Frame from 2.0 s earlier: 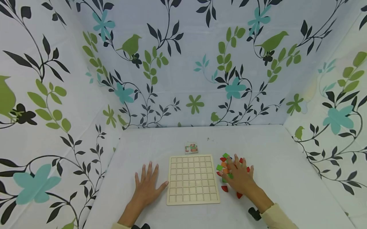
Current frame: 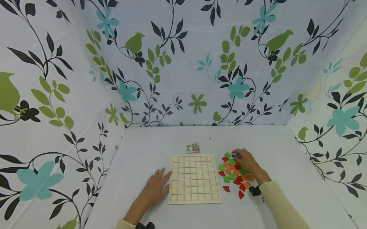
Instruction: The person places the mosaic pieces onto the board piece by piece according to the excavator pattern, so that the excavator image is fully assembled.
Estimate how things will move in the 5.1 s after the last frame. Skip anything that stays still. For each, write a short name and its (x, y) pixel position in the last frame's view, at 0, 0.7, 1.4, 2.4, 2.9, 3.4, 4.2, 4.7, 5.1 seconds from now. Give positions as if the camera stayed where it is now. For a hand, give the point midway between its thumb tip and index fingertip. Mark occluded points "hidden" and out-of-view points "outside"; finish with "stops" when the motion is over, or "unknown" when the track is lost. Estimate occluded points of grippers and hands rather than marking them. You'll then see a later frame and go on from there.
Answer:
blue semicircle mosaic piece: (235, 156) (234, 155) (215, 164) (212, 168) stops
right hand: (229, 155) (228, 156) (211, 165) (206, 169) (206, 169) (207, 169) (225, 154) stops

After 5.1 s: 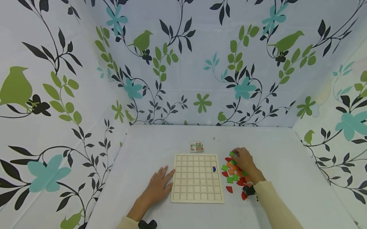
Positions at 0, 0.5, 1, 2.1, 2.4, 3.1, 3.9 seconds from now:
green square mosaic piece: (232, 154) (230, 153) (224, 158) (215, 175) stops
right hand: (228, 154) (225, 152) (219, 158) (212, 178) (212, 177) (221, 156) (219, 156)

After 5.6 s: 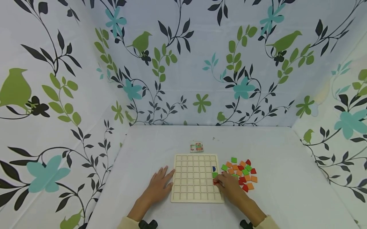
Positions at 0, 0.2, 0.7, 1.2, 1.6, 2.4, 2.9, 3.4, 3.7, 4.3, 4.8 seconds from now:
red quarter-circle mosaic piece: (248, 162) (248, 162) (248, 162) (248, 162) (248, 161) (248, 159) (247, 157) (248, 156) (246, 157) (225, 182) (218, 189)
right hand: (212, 184) (212, 184) (213, 181) (244, 161) (245, 161) (246, 159) (242, 157) (241, 158) (240, 158) (220, 183) (212, 191)

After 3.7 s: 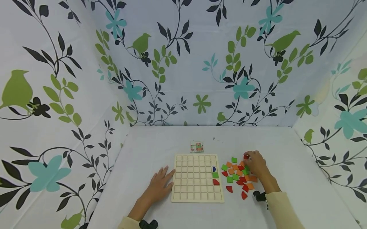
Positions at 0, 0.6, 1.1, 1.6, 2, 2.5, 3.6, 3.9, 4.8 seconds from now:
red quarter-circle mosaic piece: (246, 156) (225, 182) (218, 189) stops
right hand: (240, 158) (220, 182) (212, 191) (212, 190) (213, 190) (213, 190) (219, 181) (237, 169) (250, 171)

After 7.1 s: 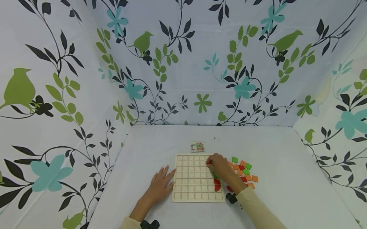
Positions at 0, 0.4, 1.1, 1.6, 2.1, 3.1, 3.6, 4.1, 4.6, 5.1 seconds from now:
green square mosaic piece: (235, 160) (235, 160) (233, 158) (232, 158) (231, 157) (210, 167) stops
right hand: (203, 165) (203, 165) (229, 156) (228, 156) (226, 158) (206, 167) (205, 170) (209, 167) (242, 162) (247, 164)

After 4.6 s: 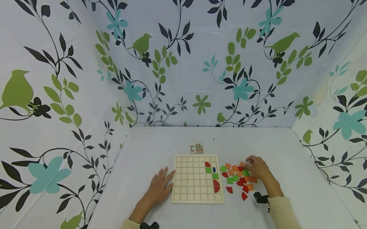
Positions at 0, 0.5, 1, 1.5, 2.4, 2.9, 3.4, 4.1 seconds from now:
green square mosaic piece: (248, 166) (250, 165) (250, 166) (234, 161) (209, 174) stops
right hand: (241, 163) (246, 165) (246, 165) (229, 161) (205, 178) (204, 178) (204, 178) (223, 164)

